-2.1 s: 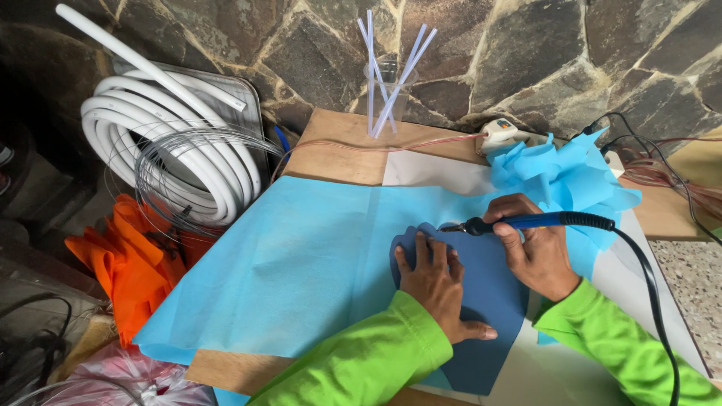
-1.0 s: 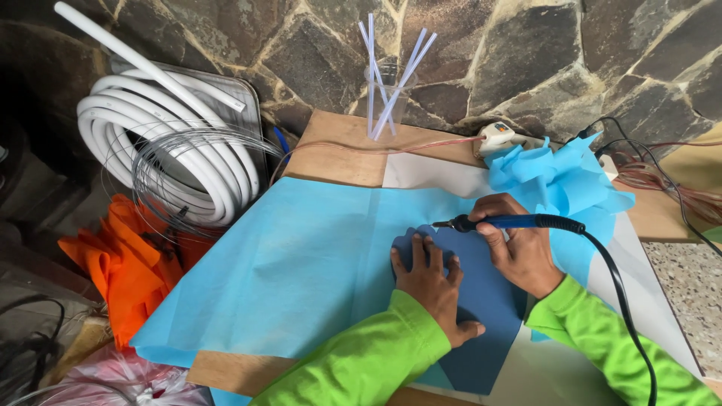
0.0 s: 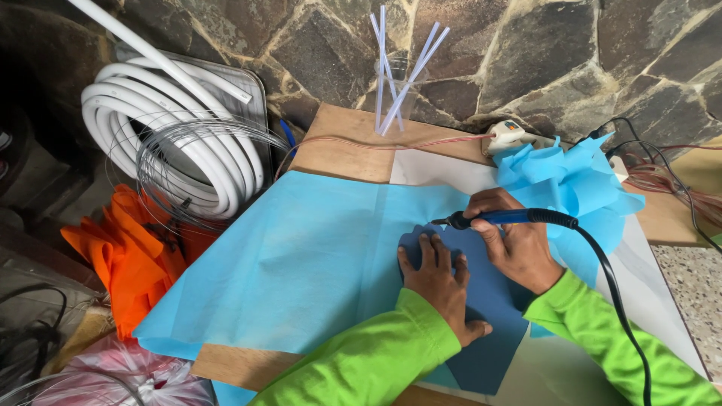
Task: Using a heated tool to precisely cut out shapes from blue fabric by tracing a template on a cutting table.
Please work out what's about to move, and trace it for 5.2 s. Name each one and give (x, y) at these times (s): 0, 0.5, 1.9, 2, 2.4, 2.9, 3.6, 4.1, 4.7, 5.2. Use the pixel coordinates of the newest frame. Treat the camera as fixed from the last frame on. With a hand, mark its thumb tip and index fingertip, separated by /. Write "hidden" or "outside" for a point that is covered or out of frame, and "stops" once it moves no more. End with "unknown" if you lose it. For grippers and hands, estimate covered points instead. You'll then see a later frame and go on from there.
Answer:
blue and black soldering iron: (505, 217) (502, 214) (523, 214) (533, 215) (506, 229) (448, 216) (528, 203) (522, 200) stops
right hand: (476, 223)/(469, 214) (473, 222)/(464, 214) (500, 220)/(492, 211) (516, 223)/(507, 208) (500, 233)/(483, 230) (451, 217)/(433, 216) (509, 206)/(489, 207) (501, 205)/(482, 204) stops

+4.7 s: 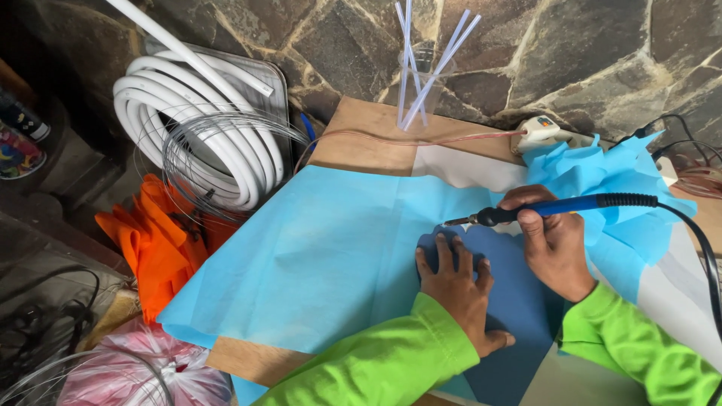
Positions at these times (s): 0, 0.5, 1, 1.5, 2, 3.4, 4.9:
blue and black soldering iron: (547, 208) (550, 211) (548, 217) (537, 216) (532, 216) (537, 213) (514, 224)
right hand: (525, 212)/(506, 207) (527, 214)/(508, 211) (524, 220)/(504, 216) (513, 219)/(495, 214) (508, 223)/(489, 215) (512, 218)/(495, 213) (487, 233)/(471, 224)

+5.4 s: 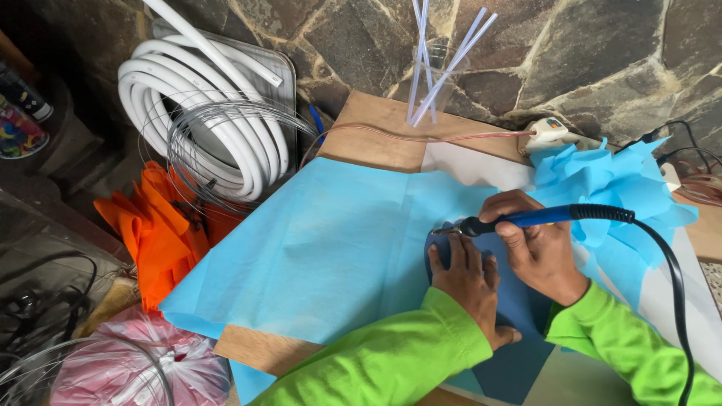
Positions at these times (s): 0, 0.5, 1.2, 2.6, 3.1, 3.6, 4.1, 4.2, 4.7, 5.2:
blue and black soldering iron: (530, 218) (539, 212) (526, 224) (527, 226) outside outside outside outside outside outside
left hand: (519, 338)/(488, 254) (520, 338)/(489, 255) (519, 337)/(485, 253) (520, 338)/(487, 254) (510, 334)/(488, 262) (465, 316)/(475, 258) (468, 320)/(474, 260) stops
right hand: (504, 226)/(485, 218) (512, 220)/(493, 213) (499, 232)/(482, 225) (505, 233)/(486, 226) outside outside outside outside outside outside

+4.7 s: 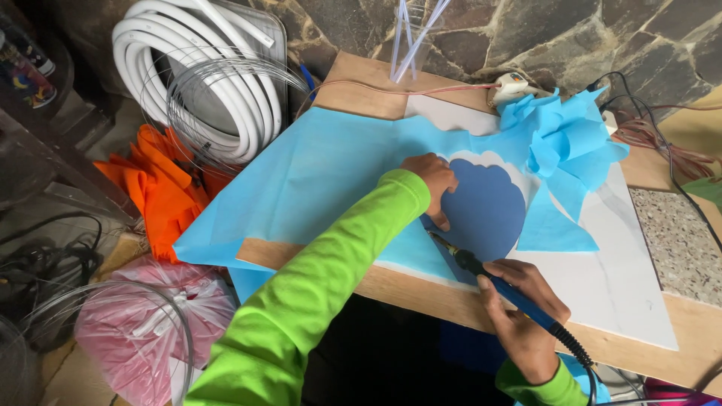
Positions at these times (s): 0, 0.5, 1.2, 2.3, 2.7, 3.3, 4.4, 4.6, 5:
blue and black soldering iron: (508, 293) (503, 289) (527, 312) (558, 348) (567, 354) (520, 304) (522, 309) (532, 316) (539, 328)
left hand: (447, 234)/(451, 189) (446, 235)/(449, 190) (449, 244)/(449, 195) (449, 249)/(453, 190) (450, 250)/(455, 190) (446, 237)/(452, 191) (446, 238)/(448, 193) (448, 242)/(448, 194) (449, 243)/(449, 193)
right hand: (482, 278)/(487, 270) (484, 272)/(486, 279) (509, 290)/(509, 305) (539, 321)/(544, 339) (544, 328)/(549, 348) (502, 282)/(498, 288) (502, 283)/(500, 298) (510, 291)/(508, 309) (518, 304)/(518, 319)

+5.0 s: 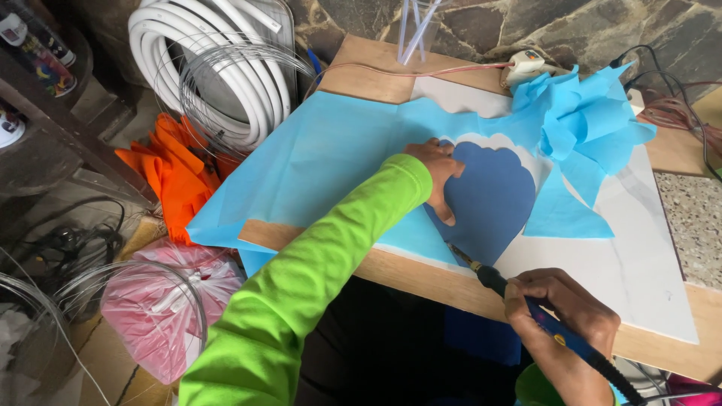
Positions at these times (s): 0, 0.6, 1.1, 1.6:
blue and black soldering iron: (535, 312) (547, 330) (609, 336) (563, 208)
right hand: (514, 288)/(513, 303) (522, 308)/(528, 324) (569, 318)/(578, 302) (546, 231)/(530, 206)

